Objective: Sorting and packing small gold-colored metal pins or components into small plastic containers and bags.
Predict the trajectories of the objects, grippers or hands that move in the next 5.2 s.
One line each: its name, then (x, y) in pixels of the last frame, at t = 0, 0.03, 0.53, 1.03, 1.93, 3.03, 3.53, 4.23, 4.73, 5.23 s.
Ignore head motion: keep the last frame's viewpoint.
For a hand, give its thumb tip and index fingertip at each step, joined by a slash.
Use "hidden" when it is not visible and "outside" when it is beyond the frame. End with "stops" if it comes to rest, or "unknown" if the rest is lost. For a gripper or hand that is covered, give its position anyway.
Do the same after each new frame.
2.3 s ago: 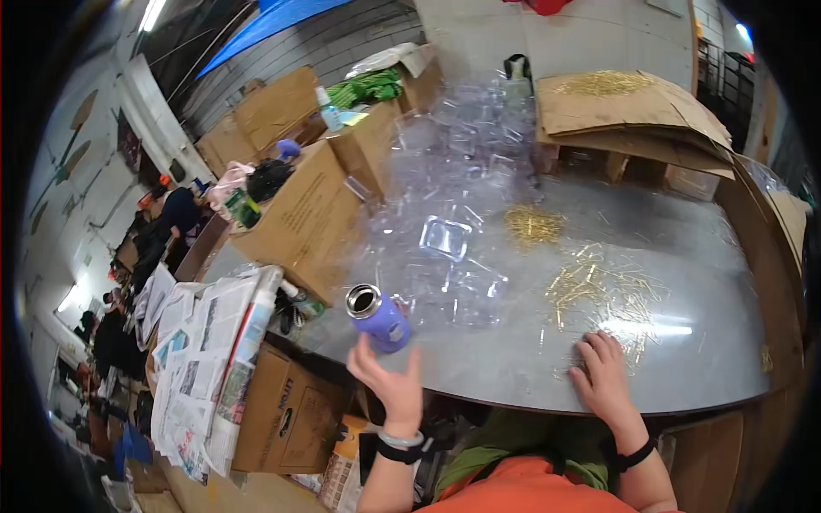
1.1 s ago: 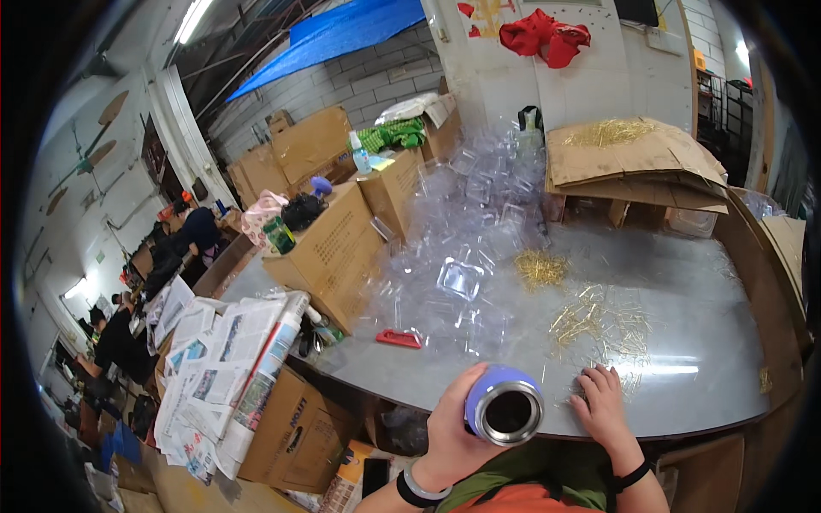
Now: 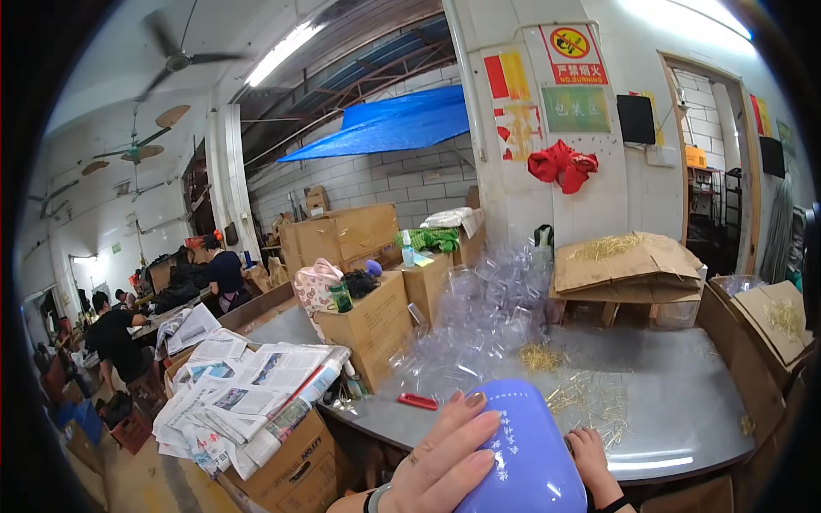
purple insulated bottle: (520, 455) (520, 456) (523, 447) (519, 433) (519, 411) (527, 434) (533, 456) (526, 456) (528, 449) (533, 445)
left hand: (491, 480)/(470, 447) (493, 483)/(468, 448) (489, 474)/(466, 444) (489, 465)/(474, 437) (489, 428)/(475, 389) (513, 443)/(489, 391) (496, 472)/(485, 440) (493, 480)/(471, 454) (492, 480)/(477, 449) (495, 476)/(480, 447)

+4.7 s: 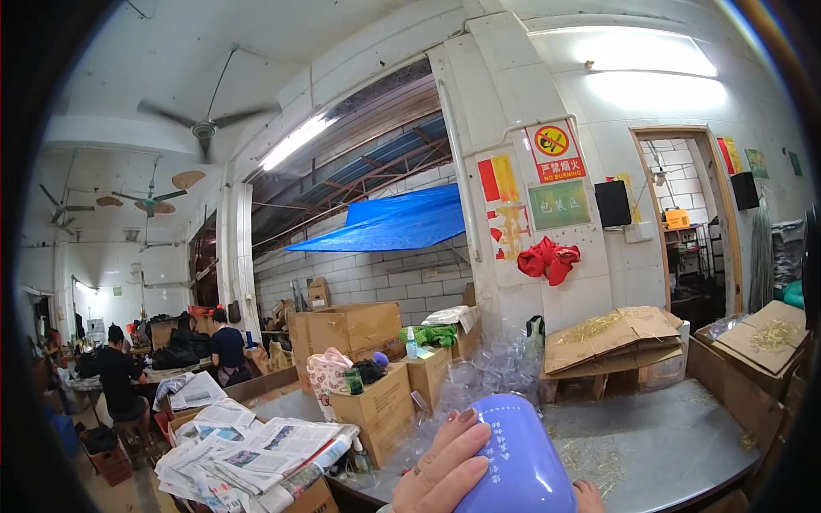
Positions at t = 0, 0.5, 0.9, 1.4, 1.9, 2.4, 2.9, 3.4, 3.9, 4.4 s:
purple insulated bottle: (513, 463) (516, 460) (525, 490) (470, 495) (412, 481) (406, 480) (417, 475) stops
left hand: (489, 487)/(475, 448) (490, 482)/(476, 446) (502, 510)/(496, 467) outside/(460, 475) (421, 494)/(401, 475) (417, 493)/(391, 475) (427, 510)/(418, 494) outside/(412, 508) outside outside/(431, 512)

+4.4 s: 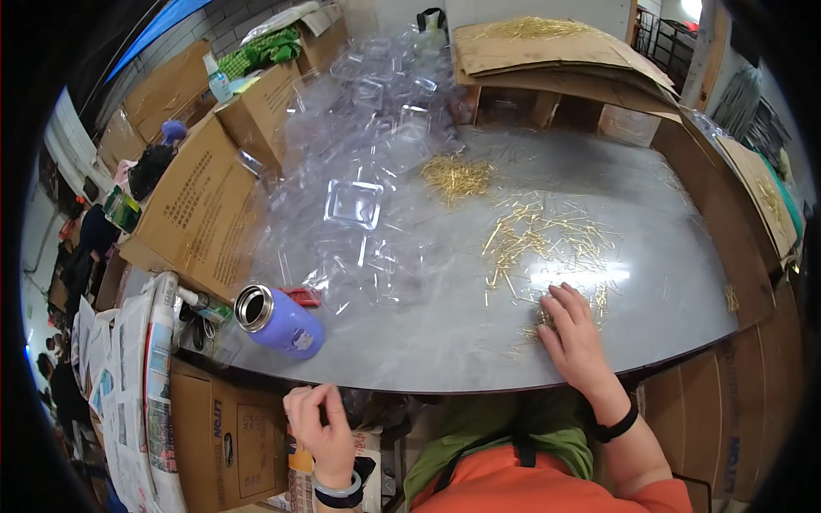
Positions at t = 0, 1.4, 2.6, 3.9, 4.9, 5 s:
small bunch of gold pins: (545, 321) (534, 335) (542, 337) (542, 336) (530, 342) (538, 341)
left hand: (336, 391)/(333, 387) (526, 365)/(514, 308) (503, 366)/(497, 319) (526, 363)/(528, 325) (523, 368)/(519, 320) (531, 374)/(523, 319)
right hand: (544, 330)/(546, 300) (537, 350)/(536, 317) (527, 349)/(531, 322) (555, 318)/(542, 297) (531, 357)/(531, 323) (546, 341)/(556, 313)

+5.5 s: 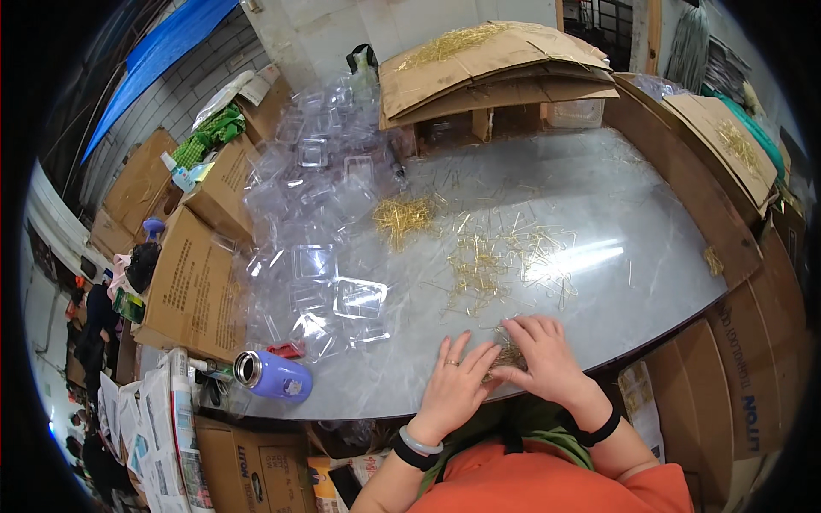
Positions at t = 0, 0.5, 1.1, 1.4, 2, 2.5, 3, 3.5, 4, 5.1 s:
small bunch of gold pins: (504, 358) (494, 364) (492, 364) (475, 368) (477, 373) (475, 370) (480, 370) (486, 363) (498, 359) (498, 359)
left hand: (494, 384)/(491, 344) (492, 380)/(482, 337) (485, 382)/(475, 334) (467, 395)/(441, 337) (457, 373)/(462, 355) (450, 384)/(440, 358) (467, 387)/(458, 353) (475, 380)/(462, 355) (498, 454)/(498, 415) (588, 476)/(599, 446)
right hand: (495, 372)/(506, 328) (502, 382)/(493, 343) (490, 389)/(486, 329) (490, 383)/(484, 344) (485, 387)/(473, 346) (484, 393)/(478, 349) (487, 392)/(480, 350) (497, 377)/(492, 343) (520, 343)/(520, 315) (527, 341)/(519, 319)

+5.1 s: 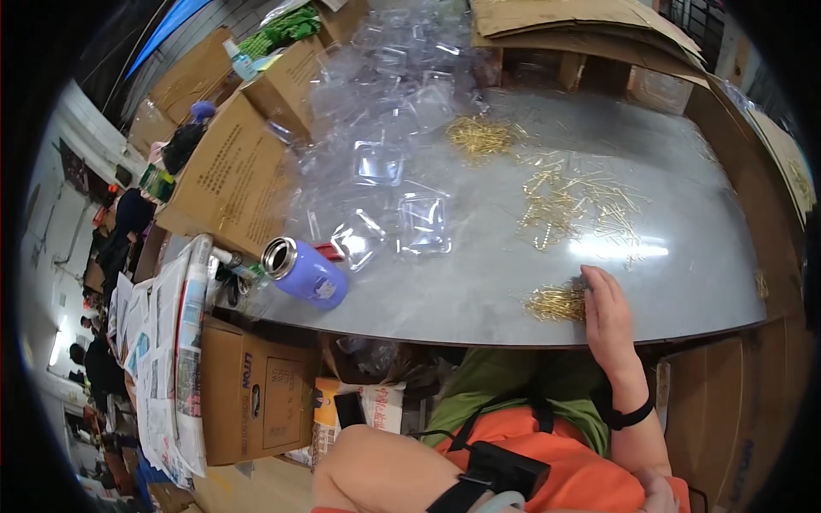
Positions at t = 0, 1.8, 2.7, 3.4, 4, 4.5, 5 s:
left hand: (624, 456)/(645, 424) (528, 373)/(526, 372) (525, 400)/(532, 388) (560, 396)/(573, 381) (548, 325)/(540, 270) (563, 332)/(563, 283) (560, 325)/(564, 283)
right hand: (588, 294)/(586, 267) outside (540, 348)/(549, 299) (467, 431)/(444, 376) (613, 328)/(617, 320) (585, 311)/(583, 291) (584, 316)/(587, 295)

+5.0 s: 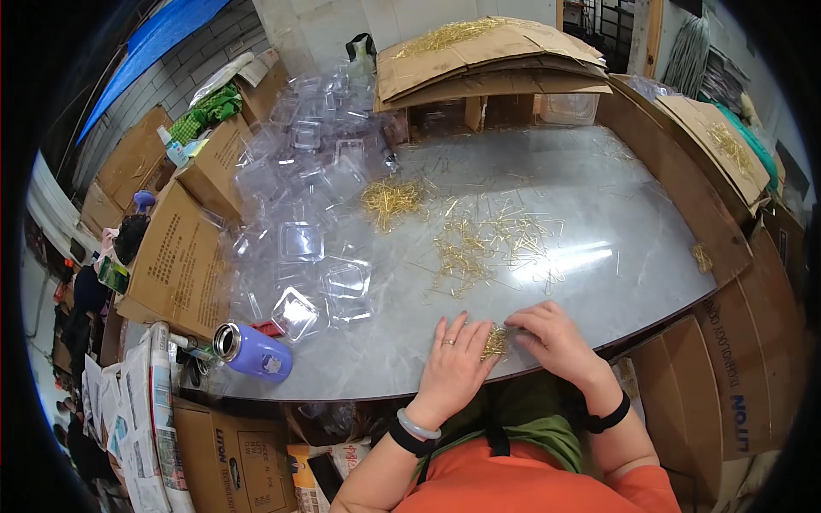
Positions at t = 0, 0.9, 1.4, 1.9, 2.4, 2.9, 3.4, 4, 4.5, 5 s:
small bunch of gold pins: (493, 341) (488, 343) (471, 351) (486, 346) (498, 343) (494, 342) (494, 343) (474, 351) (469, 347) (468, 349)
left hand: (493, 359)/(487, 321) (478, 361)/(469, 309) (455, 369)/(452, 337) (470, 369)/(459, 318) (489, 370)/(477, 323) (487, 366)/(480, 323) (486, 368)/(477, 322) (476, 364)/(462, 311) (461, 366)/(446, 334) (456, 365)/(456, 313)
right hand: (513, 346)/(511, 326) (495, 363)/(494, 325) (494, 360)/(482, 336) (502, 370)/(508, 314) (510, 360)/(516, 312) (497, 359)/(498, 319) (502, 355)/(508, 319) (484, 363)/(474, 336) (495, 353)/(480, 333) (500, 359)/(482, 340)

